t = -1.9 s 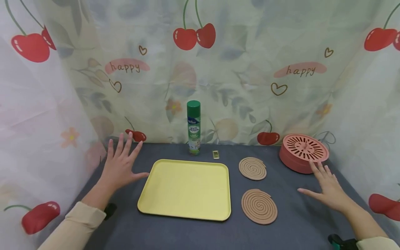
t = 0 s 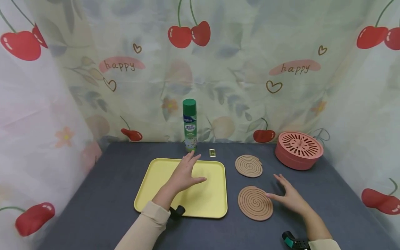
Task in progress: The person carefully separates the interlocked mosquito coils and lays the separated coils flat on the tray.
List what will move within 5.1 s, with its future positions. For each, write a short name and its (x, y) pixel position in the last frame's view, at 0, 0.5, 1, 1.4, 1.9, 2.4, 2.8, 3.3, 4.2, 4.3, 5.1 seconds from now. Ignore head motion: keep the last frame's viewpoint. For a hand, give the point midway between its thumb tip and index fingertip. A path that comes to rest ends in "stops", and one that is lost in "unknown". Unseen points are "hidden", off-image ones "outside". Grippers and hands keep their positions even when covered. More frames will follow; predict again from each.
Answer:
left hand: (203, 165) (213, 171) (232, 179) (247, 189) (253, 198) (250, 199) (247, 197) (247, 196) (250, 192) (249, 191) (242, 188)
right hand: (267, 181) (261, 186) (260, 189) (260, 190) (261, 190) (261, 189) (261, 189) (262, 189) (267, 189) (266, 189) (260, 188)

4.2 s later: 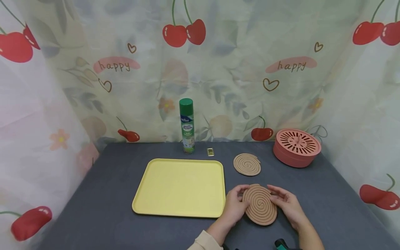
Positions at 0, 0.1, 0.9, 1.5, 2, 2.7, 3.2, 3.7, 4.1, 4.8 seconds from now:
brown spiral mosquito coil: (260, 204) (260, 204) (253, 203) (232, 203) (216, 209) (210, 214) stops
brown spiral mosquito coil: (260, 204) (260, 204) (253, 203) (232, 203) (216, 209) (210, 214) stops
left hand: (249, 191) (248, 190) (241, 187) (221, 187) (207, 194) (200, 199) stops
right hand: (266, 187) (265, 188) (259, 186) (240, 188) (225, 191) (219, 195) stops

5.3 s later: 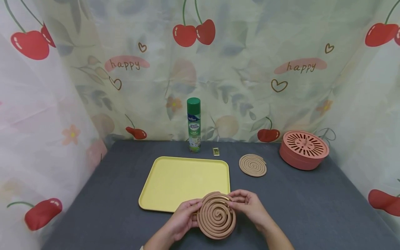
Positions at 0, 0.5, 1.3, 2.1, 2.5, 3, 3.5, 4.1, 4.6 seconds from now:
brown spiral mosquito coil: (216, 215) (216, 215) (215, 215) (214, 212) (210, 204) (198, 186) (180, 170) (169, 170) (167, 168)
left hand: (206, 198) (206, 198) (205, 198) (205, 197) (201, 192) (190, 176) (172, 163) (162, 163) (160, 163)

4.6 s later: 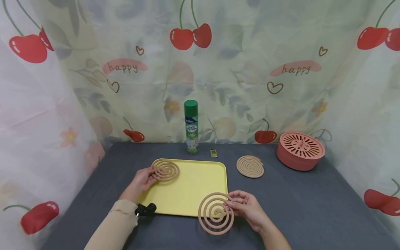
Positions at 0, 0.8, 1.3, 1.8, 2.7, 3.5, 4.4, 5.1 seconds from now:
brown spiral mosquito coil: (216, 213) (215, 212) (215, 213) (215, 214) (201, 206) (193, 196) (181, 197) (172, 198)
left hand: (158, 165) (155, 164) (151, 164) (148, 162) (149, 158) (146, 163) (135, 177) (133, 180)
right hand: (226, 196) (226, 196) (225, 196) (225, 196) (213, 189) (205, 183) (192, 183) (186, 187)

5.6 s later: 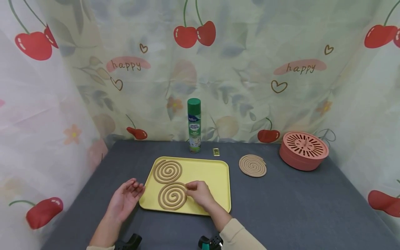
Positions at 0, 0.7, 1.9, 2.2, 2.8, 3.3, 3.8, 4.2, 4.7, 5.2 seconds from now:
left hand: (137, 178) (148, 170) (192, 158) (205, 157) (221, 153) (234, 153) (242, 160) (242, 161) (243, 164) unknown
right hand: (186, 186) (190, 182) (229, 169) (239, 165) (254, 163) (265, 159) (259, 158) (259, 160) (261, 164) (262, 167)

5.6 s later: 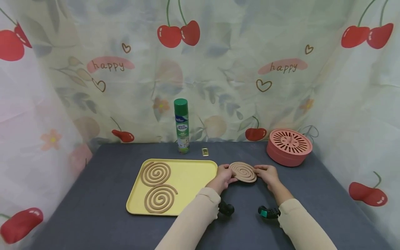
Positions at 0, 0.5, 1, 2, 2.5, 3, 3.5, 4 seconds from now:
interlocked double mosquito coil: (243, 172) (245, 173) (241, 177) (228, 188) (221, 194) (216, 204) (209, 226) (207, 236)
left hand: (231, 167) (233, 168) (228, 171) (215, 181) (209, 185) (203, 195) (199, 212) (198, 225)
right hand: (251, 166) (253, 165) (249, 168) (238, 177) (232, 181) (227, 188) (216, 206) (212, 213)

